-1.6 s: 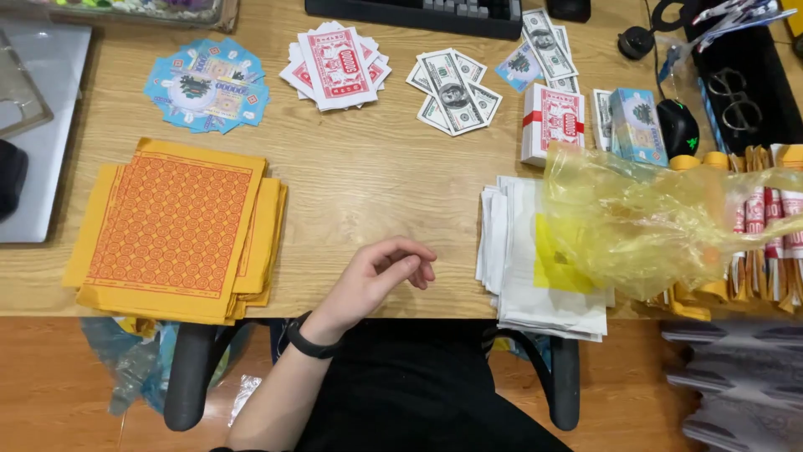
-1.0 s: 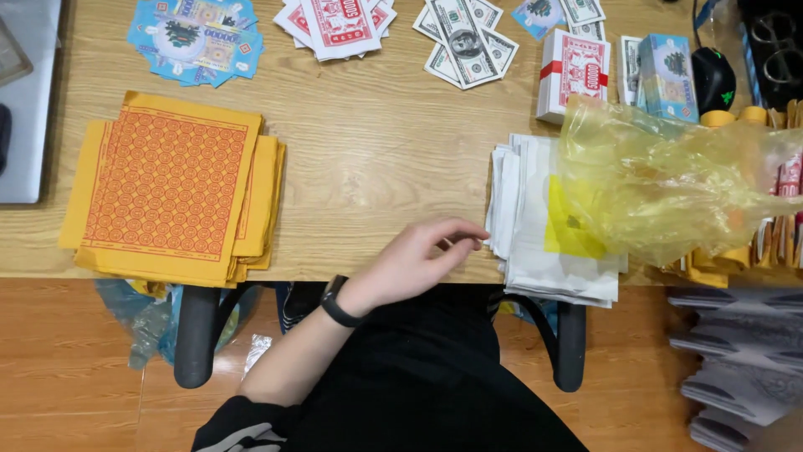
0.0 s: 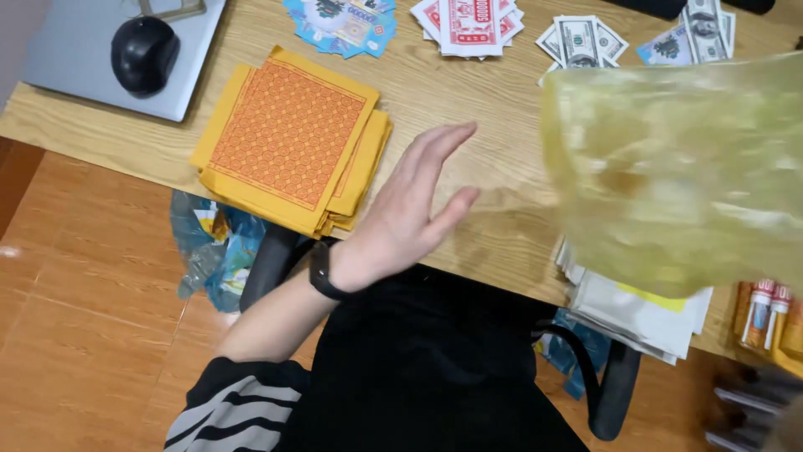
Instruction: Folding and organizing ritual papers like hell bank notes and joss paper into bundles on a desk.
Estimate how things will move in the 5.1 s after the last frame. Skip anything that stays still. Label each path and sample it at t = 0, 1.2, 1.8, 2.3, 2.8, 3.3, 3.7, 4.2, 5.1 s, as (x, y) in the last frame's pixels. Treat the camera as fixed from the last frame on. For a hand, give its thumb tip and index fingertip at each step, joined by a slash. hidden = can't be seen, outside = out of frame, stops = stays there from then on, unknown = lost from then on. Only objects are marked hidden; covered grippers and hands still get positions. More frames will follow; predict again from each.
yellow plastic bag: (671, 169) (484, 170) stops
orange patterned joss paper sheets: (286, 136) (286, 136) (289, 127) (284, 127) (286, 120) (282, 145) (383, 175) (480, 213) (460, 222)
white joss paper with yellow square: (646, 301) (646, 301) (646, 301) (646, 301) (646, 301) (646, 301) (646, 301) (646, 301) (664, 261)
left hand: (481, 205)/(488, 153) (361, 161)/(348, 130) (337, 181)/(318, 153) (315, 173)/(307, 156) (305, 155)/(296, 129) (298, 157)/(278, 124) (343, 183)/(341, 156) (471, 204)/(479, 174) (456, 199)/(460, 164)
right hand: (726, 161)/(717, 122) (618, 256)/(602, 245) (369, 193)/(352, 181) (363, 163)/(348, 159) (355, 143)/(335, 131) (315, 129)/(317, 120) (444, 175)/(430, 158) (686, 227)/(671, 210) (610, 237)/(632, 225)

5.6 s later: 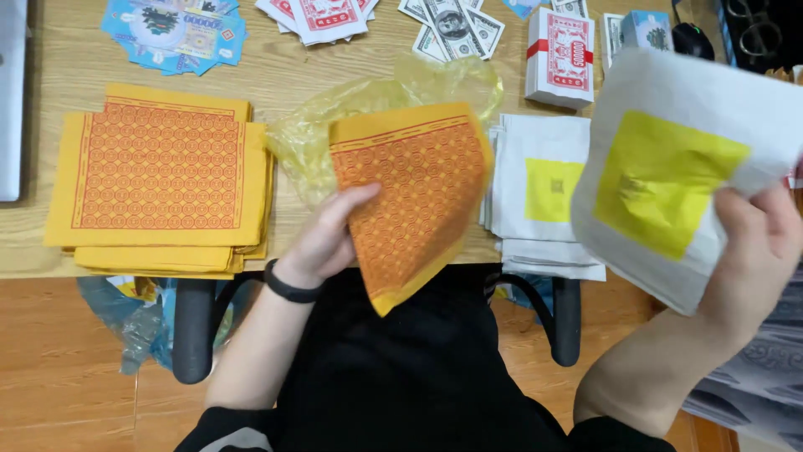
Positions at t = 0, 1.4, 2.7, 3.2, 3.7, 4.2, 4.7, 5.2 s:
yellow plastic bag: (351, 107) (351, 107) (351, 107) (351, 107) (351, 107) (351, 107) (404, 106) (377, 75)
orange patterned joss paper sheets: (408, 201) (482, 302) (510, 308) (488, 301) (448, 197) (413, 203) (321, 136) (375, 160)
white joss paper with yellow square: (671, 182) (502, 307) (499, 344) (507, 328) (490, 187) (456, 186) (367, 121) (412, 152)
left hand: (379, 193)/(399, 171) (476, 320)/(492, 292) (407, 281)/(436, 285) (480, 286)/(505, 262) (452, 183)/(447, 163) (422, 200)/(427, 188) (318, 130)/(331, 121) (368, 143)/(383, 145)
right hand: (694, 194)/(687, 168) (514, 307)/(484, 277) (588, 286)/(564, 279) (541, 253)/(515, 251) (508, 169)/(492, 123) (439, 163)/(454, 104) (390, 169)/(377, 139) outside

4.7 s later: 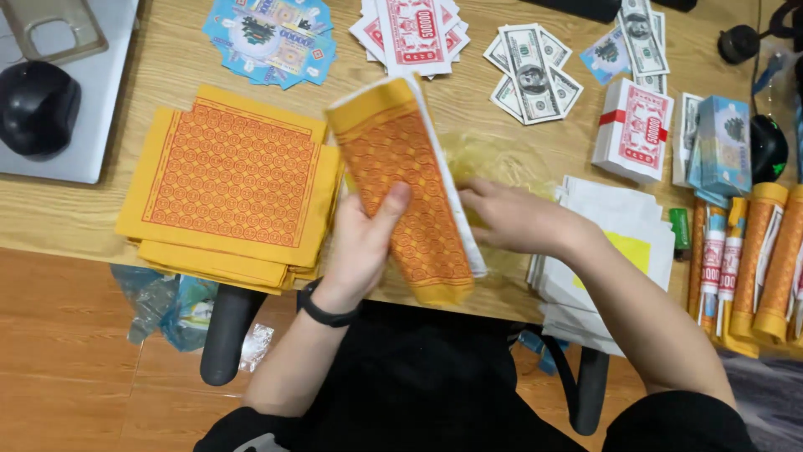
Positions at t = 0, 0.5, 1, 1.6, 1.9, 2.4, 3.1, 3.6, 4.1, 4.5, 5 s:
yellow plastic bag: (496, 182) (458, 222) stops
orange patterned joss paper sheets: (404, 191) (442, 215) (443, 218) (436, 209) (436, 212) (245, 182) (186, 205) (245, 153) (396, 193) (367, 182) (365, 183)
white joss paper with yellow square: (449, 182) (479, 209) (480, 213) (407, 203) (374, 198) (306, 189) (227, 190) (314, 185) (440, 219) (408, 187) (411, 192)
imitation hundred-dollar note: (529, 74) (523, 71) (524, 53) (444, 204) (440, 214) (250, 191) (200, 213) (255, 168) (390, 208) (364, 195) (360, 189)
blue imitation banknote: (272, 38) (272, 38) (272, 38) (272, 38) (272, 38) (272, 38) (237, 44) (315, 91) (427, 146) hidden hidden
red and white hell bank note: (414, 33) (414, 33) (414, 33) (414, 33) (414, 33) (414, 33) (414, 33) (414, 33) (414, 33) (404, 15) outside
left hand: (406, 189)/(413, 175) (441, 199)/(451, 199) (444, 199)/(453, 196) (417, 168)/(428, 160) (412, 168)/(431, 162) (241, 187)/(237, 157) (166, 206)/(169, 177) (239, 161)/(231, 133) (390, 195)/(391, 168) (356, 184)/(350, 153) (355, 177)/(351, 148)
right hand: (456, 226)/(445, 191) (529, 47)/(527, 53) (527, 64)/(535, 59) (465, 224)/(451, 228) (463, 239)/(444, 244) (328, 68)/(326, 84) (265, 58)/(229, 22) (316, 73)/(335, 102) (450, 153)/(434, 169) (385, 4)/(404, 8) (437, 7)/(425, 18)

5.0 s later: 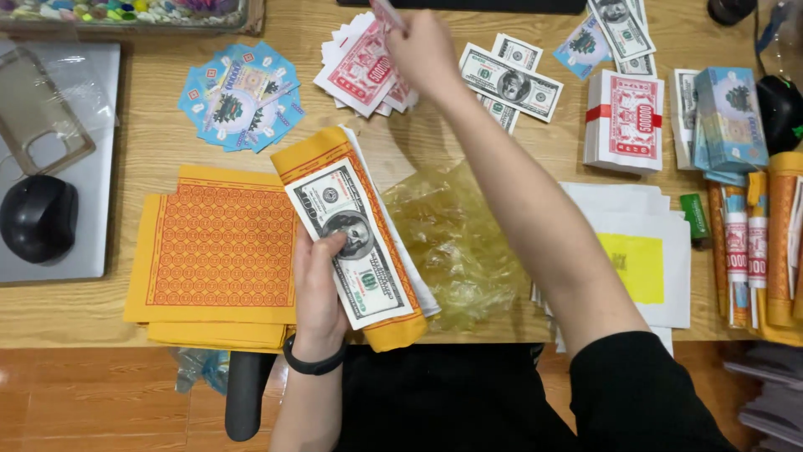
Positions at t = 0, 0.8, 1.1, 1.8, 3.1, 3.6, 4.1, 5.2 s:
yellow plastic bag: (458, 245) (458, 245) (458, 245) (458, 245) (458, 245) (458, 245) (458, 245) (495, 266)
orange patterned joss paper sheets: (351, 239) (445, 254) (452, 256) (478, 273) (484, 284) (445, 276) (422, 264) (429, 265)
white joss paper with yellow square: (399, 239) (495, 333) (502, 336) (502, 367) (505, 186) (480, 200) (461, 248) (471, 287)
imitation hundred-dollar note: (349, 244) (449, 214) (455, 209) (485, 233) (483, 273) (444, 265) (419, 257) (426, 260)
red and white hell bank note: (388, 15) (490, 259) (502, 267) (517, 295) (489, 297) (458, 285) (434, 261) (437, 262)
left hand: (340, 236)/(332, 206) (431, 239)/(428, 209) (430, 243)/(433, 209) (460, 254)/(468, 224) (477, 300)/(458, 243) (451, 293)/(435, 245) (419, 261)/(413, 226) (427, 257)/(423, 235)
right hand: (397, 44)/(387, 57) (506, 312)/(470, 292) (519, 324)/(485, 299) (529, 290)/(537, 251) (515, 296)/(526, 271) (527, 280)/(511, 267) (545, 260)/(519, 224) (508, 250)/(496, 220)

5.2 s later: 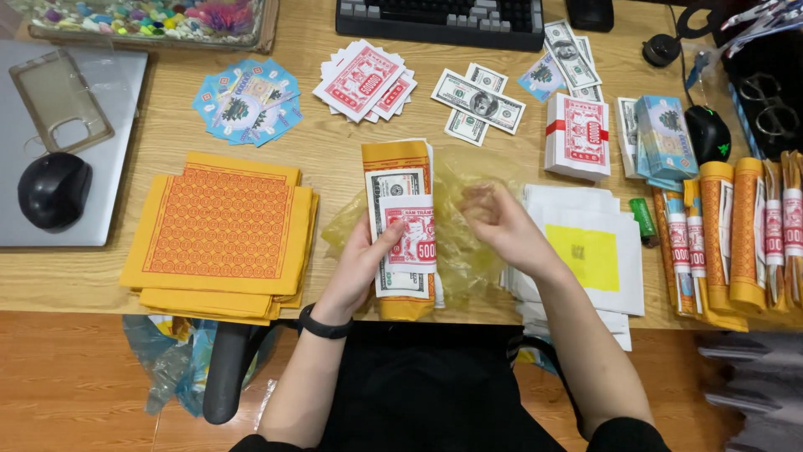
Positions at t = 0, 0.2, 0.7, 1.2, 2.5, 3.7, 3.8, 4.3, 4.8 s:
yellow plastic bag: (458, 232) (459, 224) (462, 218) (481, 218) stops
orange patterned joss paper sheets: (400, 231) (401, 232) (401, 233) (407, 233) (427, 256) (339, 190) (336, 200) (352, 230) (408, 179)
white joss paper with yellow square: (437, 251) (438, 249) (436, 249) (442, 201) (427, 234) (331, 172) (325, 184) (339, 270) (442, 110)
imitation hundred-dollar note: (398, 226) (399, 227) (399, 225) (402, 233) (421, 272) hidden hidden hidden (398, 203)
blue imitation banknote: hidden hidden hidden hidden hidden (368, 189) (365, 194) (364, 213) hidden
red and white hell bank note: (409, 235) (410, 237) (409, 237) (412, 246) (431, 288) hidden hidden (374, 197) (398, 212)
thin yellow rubber band: hidden hidden hidden hidden hidden (402, 224) (397, 227) (261, 268) (372, 199)
left hand: (398, 220)/(397, 207) (400, 222)/(398, 208) (399, 223)/(399, 208) (405, 233)/(405, 223) (427, 281)/(410, 240) (394, 237)/(386, 244) (382, 250)/(378, 260) (221, 310)/(287, 254) (340, 214)/(339, 194)
right hand: (472, 226)/(461, 201) (464, 247)/(457, 245) (452, 248)/(452, 254) (479, 230)/(477, 227) (443, 274)/(449, 245) (392, 214)/(394, 213) (385, 218)/(387, 214) (388, 234)/(380, 223) (416, 195)/(424, 171)

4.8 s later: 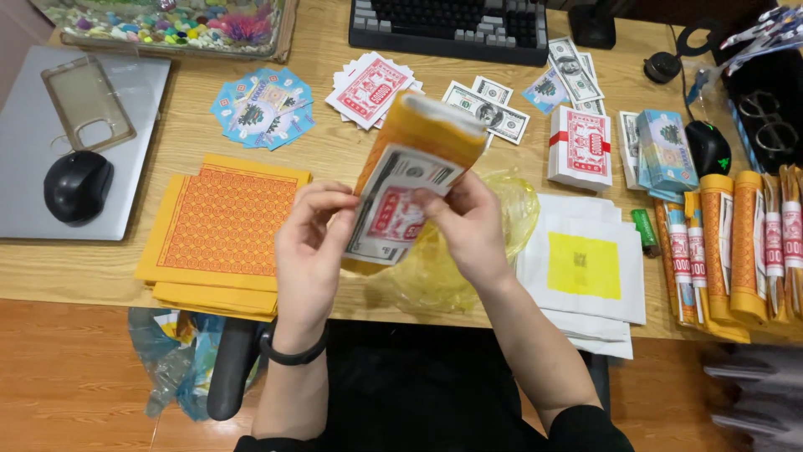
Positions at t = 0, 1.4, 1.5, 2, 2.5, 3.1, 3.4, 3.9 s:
yellow plastic bag: (439, 257) (439, 257) (439, 257) (439, 257) (439, 257) (439, 257) (439, 257) (442, 216)
orange patterned joss paper sheets: (412, 182) (440, 217) (452, 215) (467, 198) outside outside outside outside
white joss paper with yellow square: (445, 116) (449, 306) (471, 301) (531, 155) hidden hidden hidden hidden
imitation hundred-dollar note: (401, 203) (436, 220) (451, 219) (474, 194) hidden hidden hidden hidden
red and white hell bank note: (401, 213) (447, 232) (458, 229) (474, 225) outside outside outside hidden
thin yellow rubber band: (376, 198) (438, 229) (447, 222) (474, 217) hidden hidden hidden hidden
left hand: (346, 211)/(345, 192) (407, 262)/(400, 201) (416, 271)/(413, 214) (451, 283)/(462, 268) (454, 298)/(477, 285) (446, 288)/(467, 281) (450, 288)/(470, 281) (474, 279)/(482, 268)
right hand: (419, 197)/(427, 174) (448, 233)/(450, 249) (463, 230)/(462, 245) (484, 281)/(466, 240) outside outside unknown

